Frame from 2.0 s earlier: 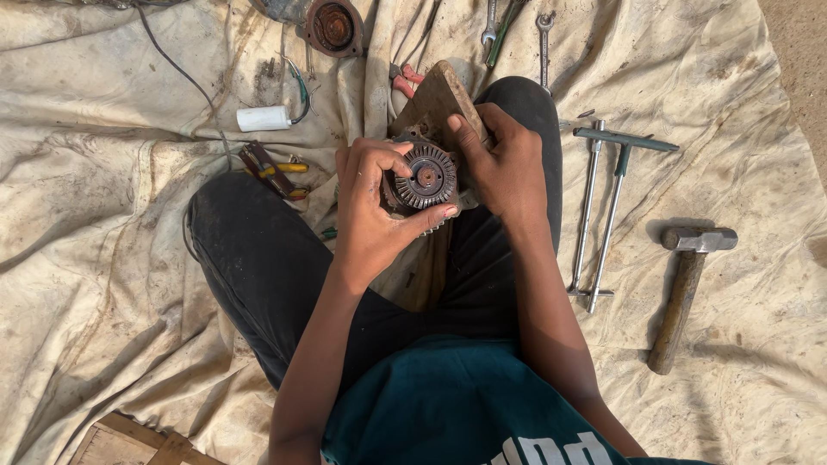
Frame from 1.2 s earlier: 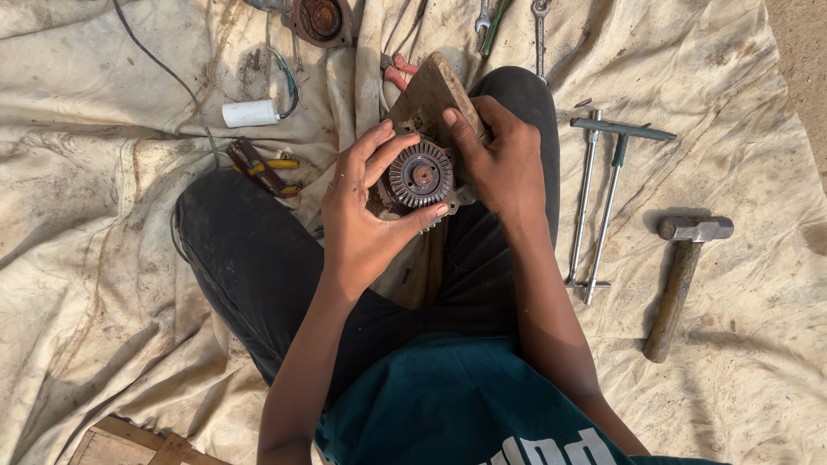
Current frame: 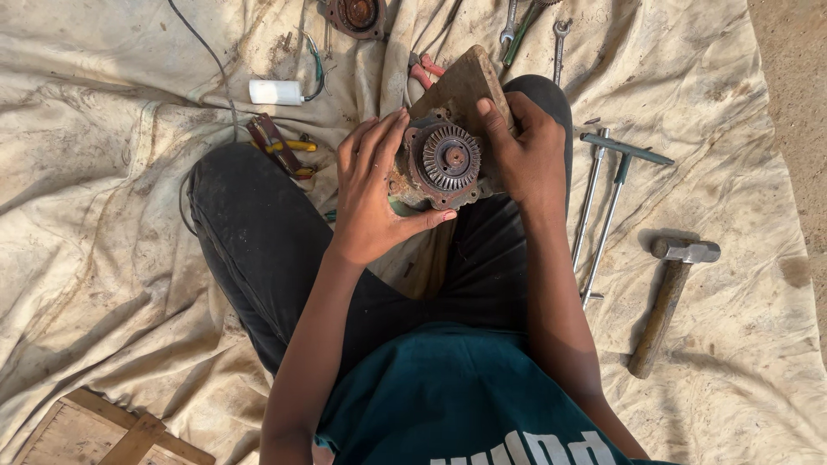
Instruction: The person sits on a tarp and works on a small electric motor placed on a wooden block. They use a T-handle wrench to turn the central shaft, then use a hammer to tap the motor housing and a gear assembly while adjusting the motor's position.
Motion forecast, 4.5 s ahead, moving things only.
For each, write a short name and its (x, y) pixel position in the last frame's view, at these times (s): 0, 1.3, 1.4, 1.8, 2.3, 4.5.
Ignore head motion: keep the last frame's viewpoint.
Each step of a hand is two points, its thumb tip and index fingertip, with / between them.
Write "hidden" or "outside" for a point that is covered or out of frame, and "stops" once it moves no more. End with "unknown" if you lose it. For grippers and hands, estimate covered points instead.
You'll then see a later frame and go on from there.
green geared motor on a wooden base: (439, 158) (396, 186) (393, 189) (416, 176) (407, 185) (430, 172)
all-steel T-handle wrench: (587, 207) (587, 207) (587, 207) (587, 207) (616, 213) (445, 119)
left hand: (454, 218)/(405, 120) (324, 171)/(342, 149) (320, 170)/(341, 151) (328, 164)/(356, 152) (313, 170)/(352, 162) (338, 205)/(340, 154)
right hand: (483, 100)/(494, 112) (456, 147)/(459, 138) (553, 140)/(536, 134) (595, 181)/(612, 181) (601, 185)/(609, 186) outside

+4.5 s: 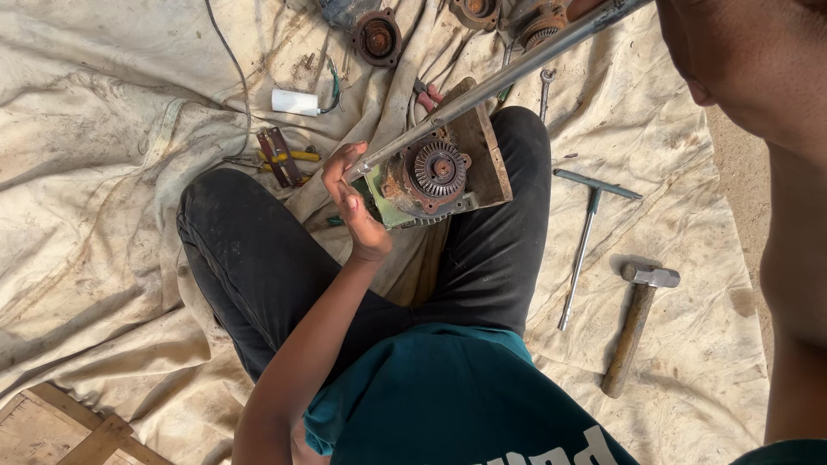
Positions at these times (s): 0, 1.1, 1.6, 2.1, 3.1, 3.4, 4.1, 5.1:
green geared motor on a wooden base: (433, 172) (429, 174) (411, 196) (415, 192) (426, 179) (427, 177) (428, 173) (480, 143)
all-steel T-handle wrench: (498, 81) (477, 125) (419, 219) (422, 120) (443, 110) (454, 113) (446, 118) hidden
left hand: (349, 193)/(353, 150) (350, 186)/(384, 188) (366, 185)/(378, 187) (366, 191)/(376, 183) (371, 195)/(376, 187) (374, 195)/(378, 186) (367, 185)/(374, 178) (487, 168)/(483, 149)
right hand: (651, 1)/(644, 18) (515, 88)/(521, 63) (380, 175)/(431, 101) (568, 224)/(344, 156) (461, 61)/(448, 42) (446, 89)/(417, 35) outside unknown

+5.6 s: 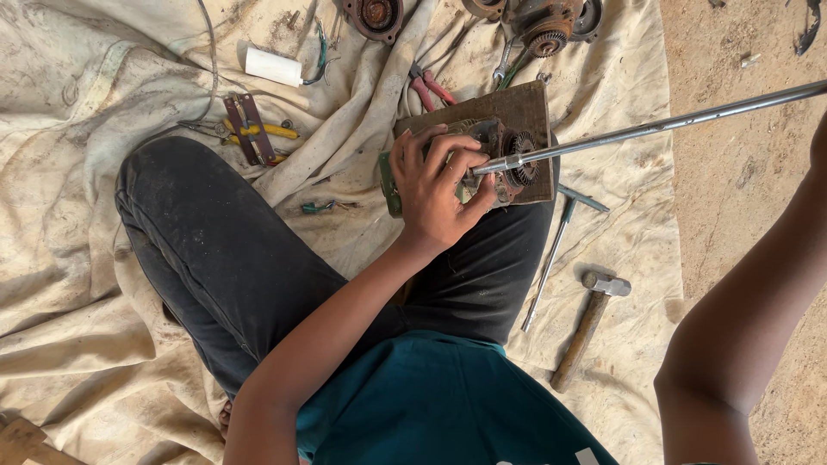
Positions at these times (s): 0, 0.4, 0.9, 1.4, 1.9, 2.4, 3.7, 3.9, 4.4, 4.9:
all-steel T-handle wrench: hidden hidden (663, 145) (665, 198) (663, 155) (606, 335) hidden hidden hidden hidden
T-handle wrench with green grip: (552, 254) (552, 254) (552, 254) (552, 254) (552, 254) (552, 254) (683, 183) (653, 158) (649, 153) (653, 141)
left hand: (488, 179)/(479, 167) (486, 178)/(475, 167) (486, 178)/(472, 166) (499, 187)/(474, 172) (504, 185)/(474, 169) (493, 181)/(464, 174) (446, 177)/(462, 156) (449, 175)/(467, 159) (452, 176)/(468, 165) (437, 169)/(435, 138)

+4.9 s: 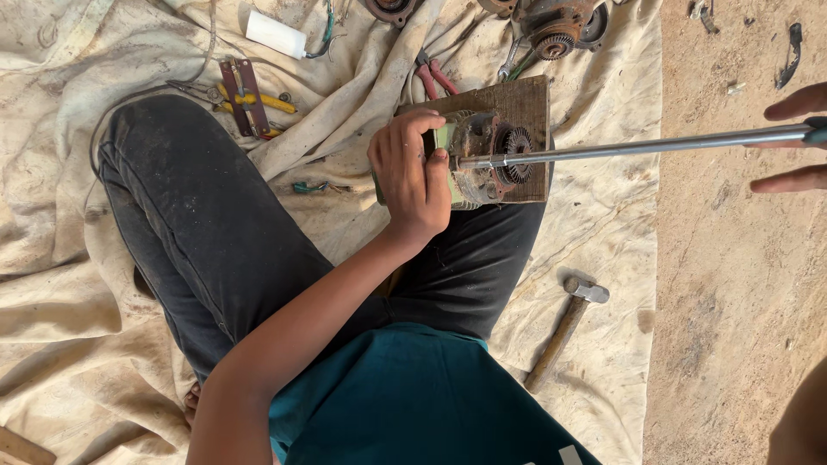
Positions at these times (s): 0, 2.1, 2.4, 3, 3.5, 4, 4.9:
T-handle wrench with green grip: (659, 146) hidden (658, 190) (669, 117) (673, 143) (679, 129) (712, 114)
left hand: (439, 156)/(440, 123) (441, 154)/(441, 131) (438, 157)/(441, 132) (482, 169)/(481, 138) (482, 163)/(467, 150) (471, 160)/(465, 144) (466, 159)/(466, 141)

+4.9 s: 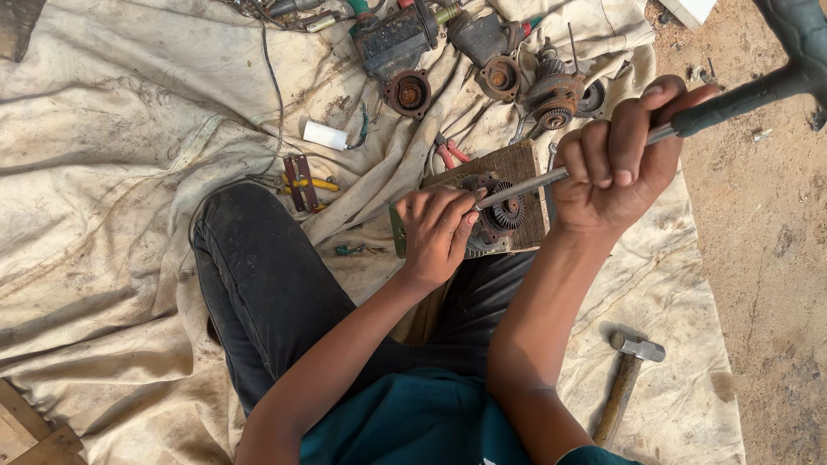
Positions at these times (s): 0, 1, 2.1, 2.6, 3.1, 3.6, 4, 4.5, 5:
green geared motor on a wooden base: (481, 212) (481, 211) (474, 208) (470, 203) (471, 209) (476, 209) (471, 216) (455, 220) (480, 212)
T-handle wrench with green grip: (627, 146) (626, 129) (620, 148) (624, 160) (613, 122) (577, 122) (570, 143) (543, 138) (584, 165)
left hand: (474, 214)/(473, 200) (480, 212)/(473, 203) (473, 211)/(474, 200) (483, 217)/(465, 201) (471, 213)/(471, 198) (468, 214)/(468, 192) (468, 212)/(462, 207) (462, 213)/(457, 202) (468, 212)/(470, 201)
right hand: (700, 118)/(651, 105) (655, 147)/(620, 105) (592, 170)/(614, 112) (572, 175)/(582, 169) (575, 155)/(572, 139) (527, 157)/(543, 138) (537, 177)/(518, 162) (533, 177)/(483, 182) (608, 245)/(686, 122)

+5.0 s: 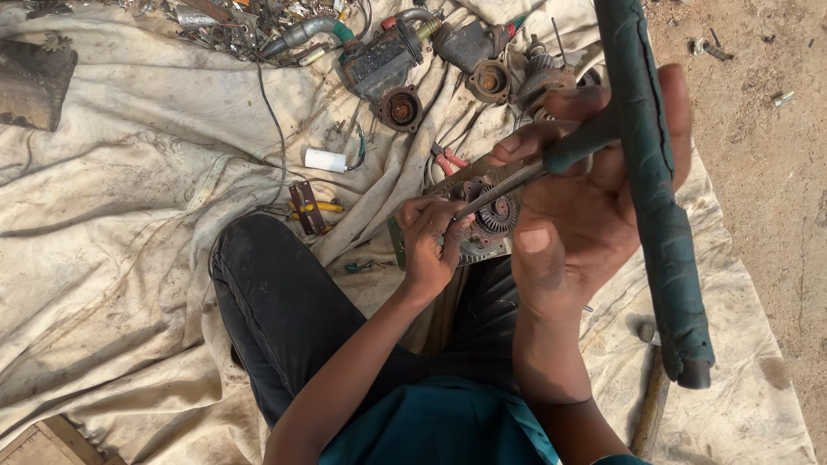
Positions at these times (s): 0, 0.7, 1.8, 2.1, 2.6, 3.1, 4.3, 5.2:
T-handle wrench with green grip: (543, 165) (560, 156) (527, 143) (578, 156) (568, 118) (550, 123) (580, 140) (565, 160)
left hand: (466, 218)/(467, 207) (472, 219)/(470, 209) (466, 222)/(447, 210) (398, 209)/(405, 186) (404, 204)/(422, 193) (380, 212)/(394, 201) (456, 231)/(453, 214) (463, 232)/(452, 219)
right hand: (571, 241)/(640, 111) (689, 30)/(624, 135) (649, 47)/(587, 59) (609, 93)/(580, 106) (680, 86)/(656, 51) (710, 67)/(666, 48) (651, 113)/(646, 107) (664, 126)/(638, 99)

